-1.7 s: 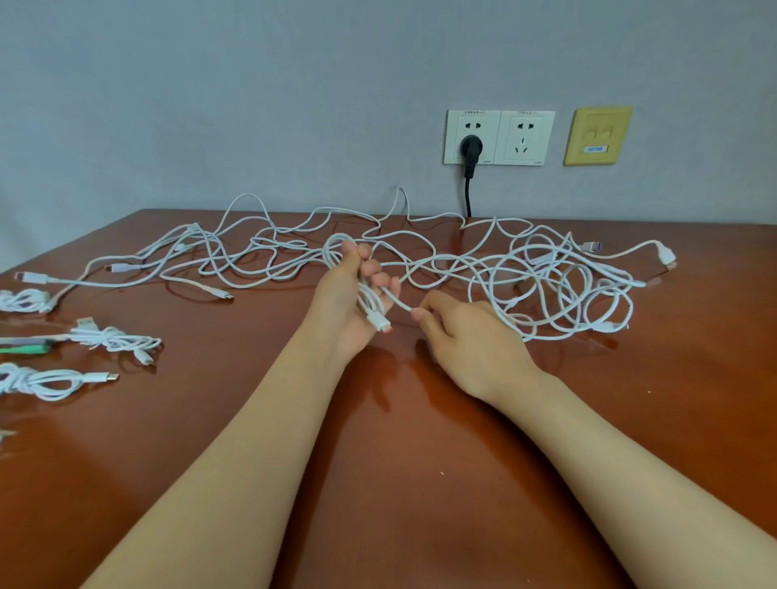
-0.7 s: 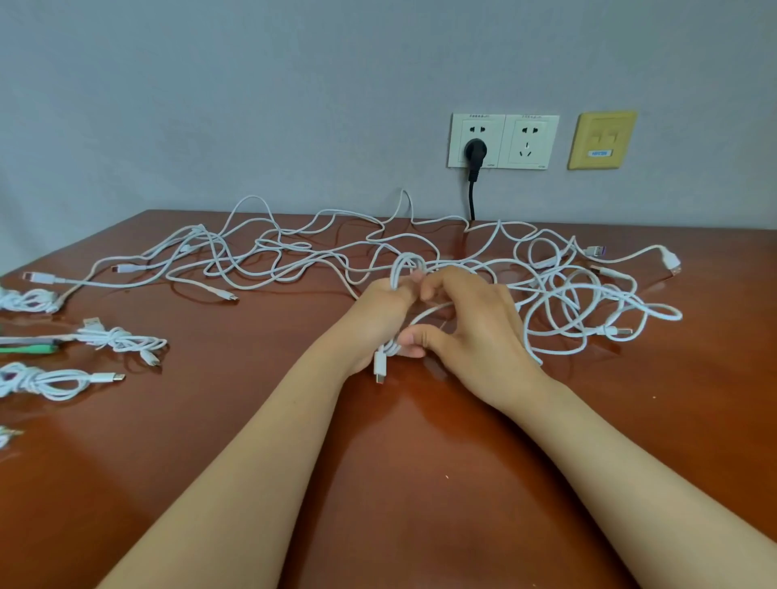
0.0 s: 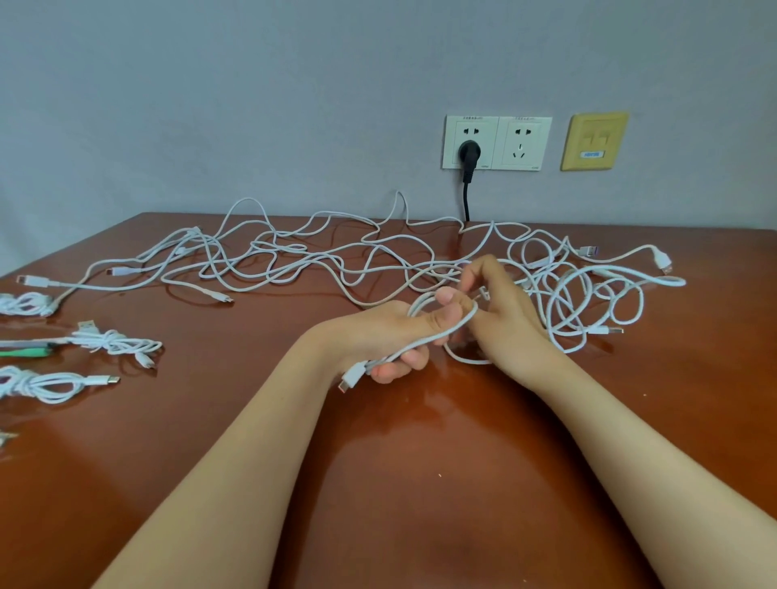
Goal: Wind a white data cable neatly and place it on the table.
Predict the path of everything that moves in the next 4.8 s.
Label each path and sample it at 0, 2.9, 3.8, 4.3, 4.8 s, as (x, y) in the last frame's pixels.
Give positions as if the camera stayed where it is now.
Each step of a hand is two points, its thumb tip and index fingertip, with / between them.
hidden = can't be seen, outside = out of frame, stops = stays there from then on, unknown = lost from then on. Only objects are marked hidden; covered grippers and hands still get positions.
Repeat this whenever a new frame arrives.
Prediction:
white USB cable with orange-tipped plug: (425, 325) (430, 331) (473, 309) (431, 288) (470, 307)
left hand: (470, 293)/(439, 343) (460, 292)/(482, 345) (465, 307)/(466, 335) (410, 299)/(413, 320) (457, 330)/(451, 340)
right hand: (439, 285)/(463, 289) (454, 260)/(473, 318) (498, 261)/(514, 303) (476, 273)/(471, 291) (460, 292)/(465, 309)

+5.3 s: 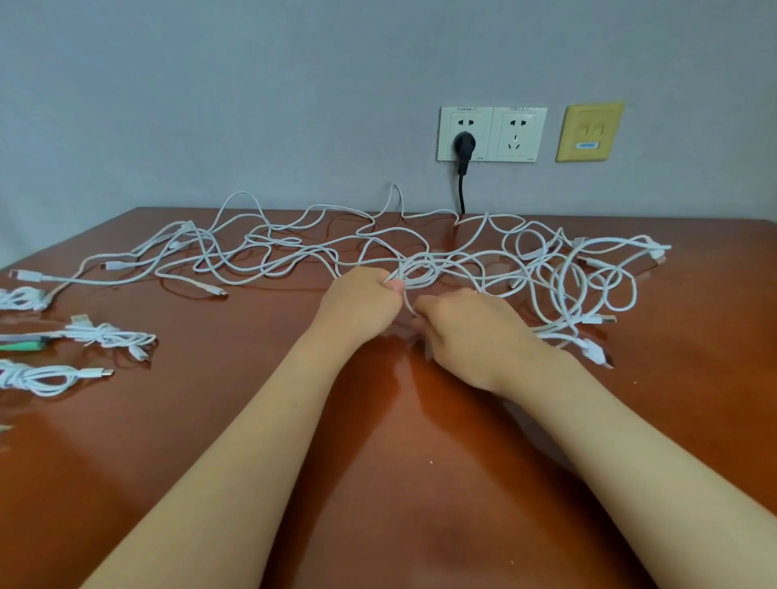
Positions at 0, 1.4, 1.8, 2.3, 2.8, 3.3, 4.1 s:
white USB cable with orange-tipped plug: (410, 274) (400, 249) (415, 290) (461, 312) (464, 319) (467, 313) (409, 271)
left hand: (391, 279)/(385, 307) (395, 255)/(384, 261) (407, 297)/(406, 283) (435, 320)/(438, 312) (449, 323)/(435, 313) (462, 321)/(440, 311) (396, 273)/(390, 263)
right hand: (411, 310)/(417, 313) (409, 284)/(418, 296) (421, 271)/(415, 274) (457, 280)/(467, 274) (464, 280)/(471, 275) (455, 294)/(453, 301) (411, 281)/(408, 273)

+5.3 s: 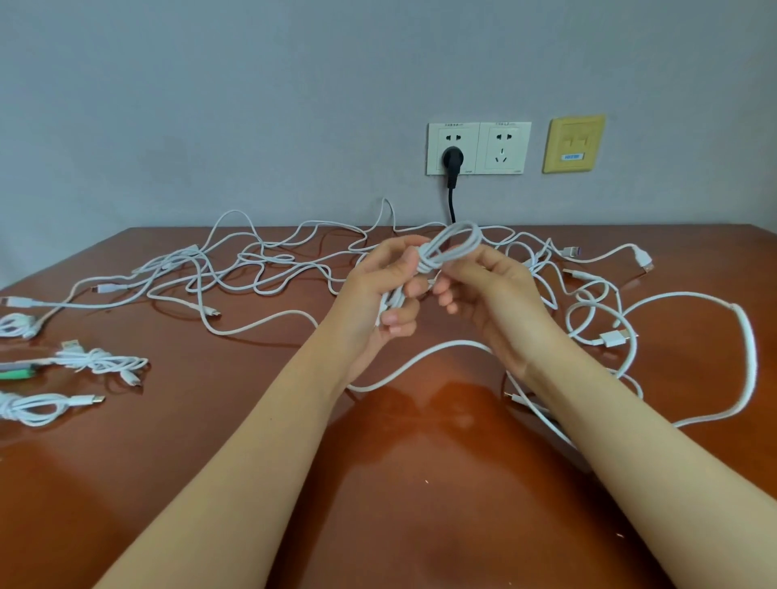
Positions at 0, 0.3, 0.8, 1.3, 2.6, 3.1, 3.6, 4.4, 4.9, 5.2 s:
white USB cable with orange-tipped plug: (425, 257) (419, 276) (425, 295) (427, 298) (427, 293) (437, 295) (440, 290) (382, 265) (330, 274) (208, 278)
left hand: (423, 254)/(432, 249) (410, 263)/(428, 274) (414, 286)/(445, 264) (419, 286)/(443, 269) (428, 263)/(429, 232) (429, 266)/(425, 231) (424, 253)/(429, 237) (355, 231)/(366, 224) (297, 255)/(304, 245) (185, 263)/(198, 255)
right hand: (438, 265)/(436, 262) (438, 263)/(436, 263) (419, 277)/(436, 291) (426, 272)/(447, 288) (429, 267)/(408, 273) (437, 271)/(428, 272) (433, 256)/(433, 265) (391, 307)/(400, 272) (382, 286)/(365, 272) (262, 288)/(239, 278)

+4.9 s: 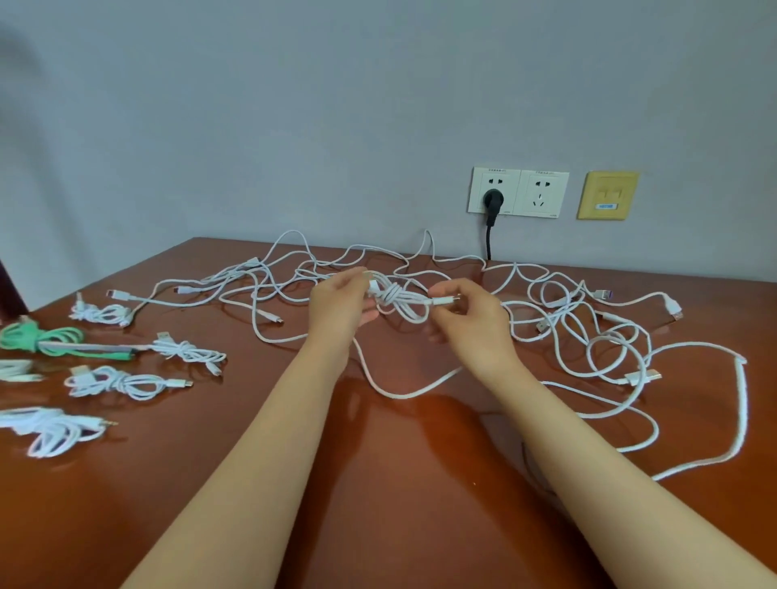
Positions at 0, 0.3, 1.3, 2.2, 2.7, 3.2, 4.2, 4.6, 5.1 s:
white USB cable with orange-tipped plug: (396, 296) (294, 290) (236, 321) (217, 327) stops
white data cable with slim plug: (731, 452) (731, 452) (731, 452) (731, 452) (652, 464) (637, 448) (580, 468) (569, 438) (505, 403)
left hand: (365, 277)/(369, 269) (269, 276)/(283, 270) (239, 279)/(242, 281) (530, 335)/(544, 347) (570, 421)/(556, 423) (514, 342)/(525, 351) (487, 300)/(520, 312) (429, 283)/(463, 303) (418, 279)/(440, 303)
right hand: (437, 311)/(427, 298) (333, 303)/(320, 293) (281, 310)/(267, 306) (554, 370)/(534, 375) (550, 378)/(518, 359) (547, 323)/(532, 323) (510, 353)/(482, 340) (492, 353)/(500, 345) (489, 347)/(479, 347)

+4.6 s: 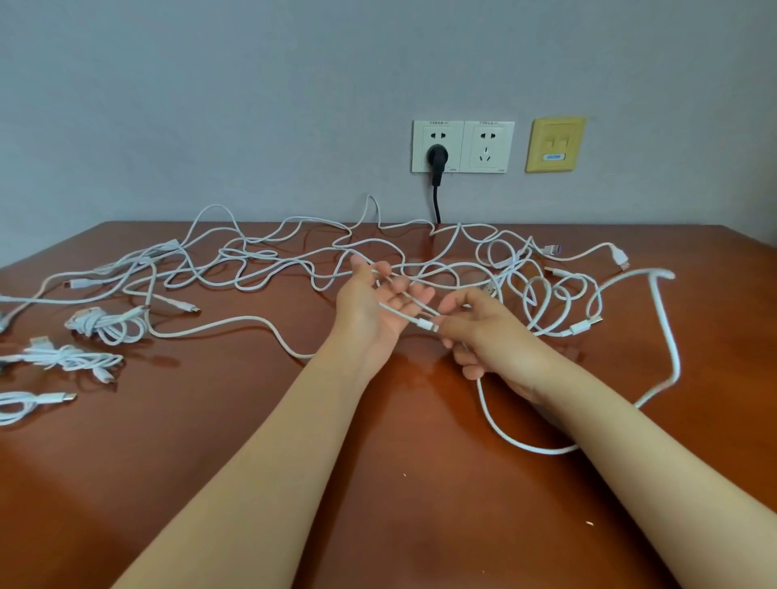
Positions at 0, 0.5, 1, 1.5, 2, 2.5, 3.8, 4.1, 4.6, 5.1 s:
white data cable with slim plug: (492, 419) (419, 385) (424, 394) (428, 387) (462, 332) (427, 317) (381, 307) (367, 316) (371, 329) (426, 330)
left hand: (355, 250)/(392, 270) (344, 247)/(367, 272) (435, 245)/(443, 320) (471, 330)/(460, 360) (439, 261)/(459, 346) (419, 262)/(432, 295) (352, 239)/(368, 259) (331, 240)/(355, 269) (364, 269)/(387, 279) (461, 258)/(471, 338)
right hand: (429, 322)/(437, 313) (421, 317)/(413, 317) (398, 324)/(425, 315) (458, 331)/(441, 320) (444, 299)/(450, 292) (483, 276)/(473, 283) (435, 308)/(430, 314) (434, 301)/(425, 298) (426, 327)/(428, 339) (430, 306)/(453, 290)

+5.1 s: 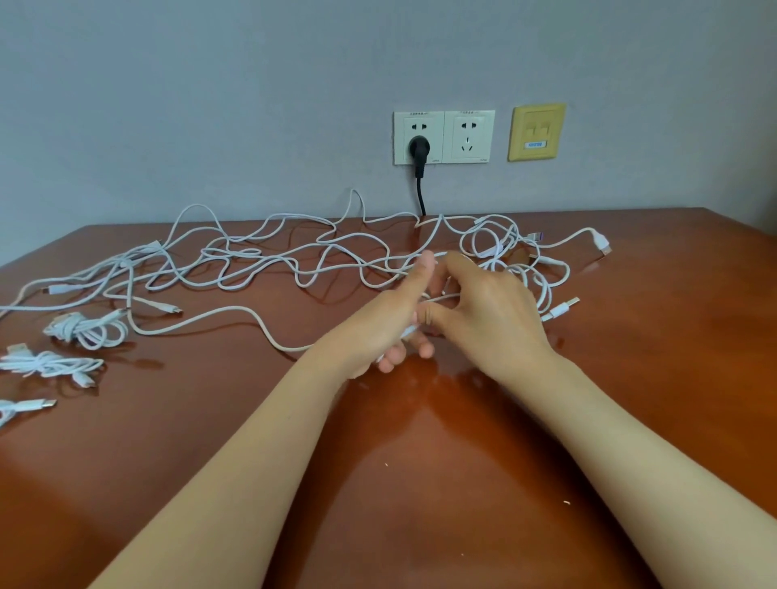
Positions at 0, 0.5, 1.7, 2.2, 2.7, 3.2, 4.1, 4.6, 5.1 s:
white data cable with slim plug: (413, 322) (412, 323) (379, 282) (367, 292) (345, 299) (397, 312) (382, 302) (401, 283) (365, 284)
left hand: (438, 248)/(452, 327) (461, 350)/(439, 360) (382, 242)/(396, 284) (354, 234)/(376, 261) (328, 229)/(349, 257) (392, 231)/(425, 309) (402, 258)/(421, 286) (415, 264)/(424, 294) (355, 235)/(372, 253)
right hand: (410, 298)/(432, 281) (412, 298)/(414, 307) (404, 316)/(409, 330) (402, 310)/(399, 319) (396, 313)/(396, 321) (388, 304)/(429, 289) (435, 286)/(428, 301) (417, 305)/(422, 339) (414, 291)/(417, 310)

